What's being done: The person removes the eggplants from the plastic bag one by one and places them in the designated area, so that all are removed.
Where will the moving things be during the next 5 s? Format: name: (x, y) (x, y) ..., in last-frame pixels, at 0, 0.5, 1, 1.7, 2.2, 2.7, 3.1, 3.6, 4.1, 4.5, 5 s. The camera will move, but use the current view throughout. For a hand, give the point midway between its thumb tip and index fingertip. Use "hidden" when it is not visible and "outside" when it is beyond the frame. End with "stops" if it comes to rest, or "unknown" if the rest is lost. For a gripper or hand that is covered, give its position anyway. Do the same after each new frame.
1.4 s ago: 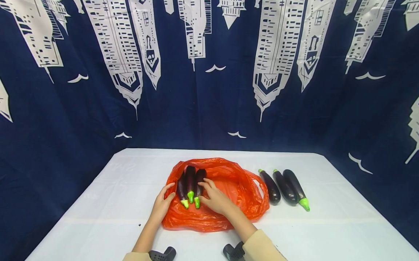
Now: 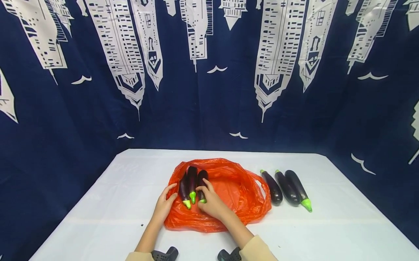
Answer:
dark purple eggplant with green stem: (202, 186) (203, 187) (207, 189) (220, 191) (237, 186) (261, 177) (279, 172) (303, 172) (312, 179) (308, 182) (305, 184)
right hand: (201, 196) (203, 196) (209, 200) (225, 200) (243, 194) (269, 184) (287, 178) (309, 180) (318, 188) (315, 190) (314, 191)

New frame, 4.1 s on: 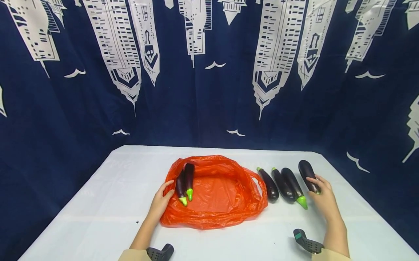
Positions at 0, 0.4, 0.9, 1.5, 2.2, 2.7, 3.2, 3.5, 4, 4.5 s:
dark purple eggplant with green stem: (309, 177) (304, 179) (302, 181) (302, 181) (302, 181) (303, 186) stops
right hand: (314, 185) (311, 188) (309, 188) (310, 185) (313, 178) (305, 170) (292, 164) (280, 163) (264, 164) (249, 169)

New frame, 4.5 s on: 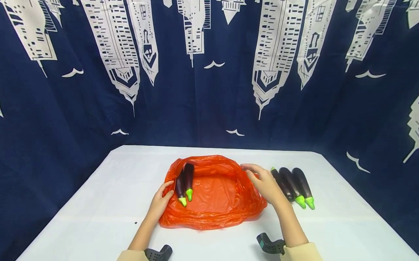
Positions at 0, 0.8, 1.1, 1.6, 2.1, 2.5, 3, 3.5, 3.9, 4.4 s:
right hand: (248, 169) (218, 179) (210, 185) (205, 189) (204, 191) (202, 191) (202, 191) (196, 186) (193, 181) (189, 186)

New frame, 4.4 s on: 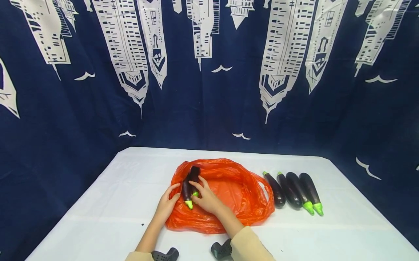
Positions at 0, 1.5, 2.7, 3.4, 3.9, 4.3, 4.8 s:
dark purple eggplant with green stem: (194, 182) (196, 183) (201, 190) (209, 189) (221, 190) (235, 189) (257, 184)
right hand: (195, 189) (197, 192) (200, 197) (209, 198) (223, 199) (239, 197) (264, 191)

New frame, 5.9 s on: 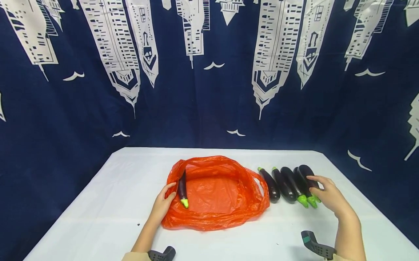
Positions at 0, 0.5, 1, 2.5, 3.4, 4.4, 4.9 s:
right hand: (314, 183) (324, 187) (324, 188) (317, 180) (296, 168) (265, 169) (251, 172)

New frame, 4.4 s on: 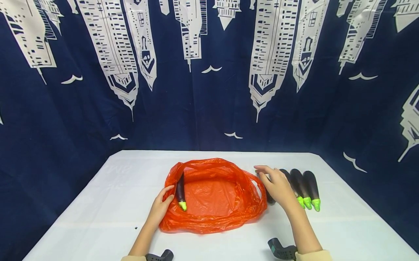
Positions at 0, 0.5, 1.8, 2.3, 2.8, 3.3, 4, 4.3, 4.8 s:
right hand: (262, 171) (248, 174) (223, 183) (214, 193) (209, 197) (207, 194) (190, 191) (184, 192) (180, 194)

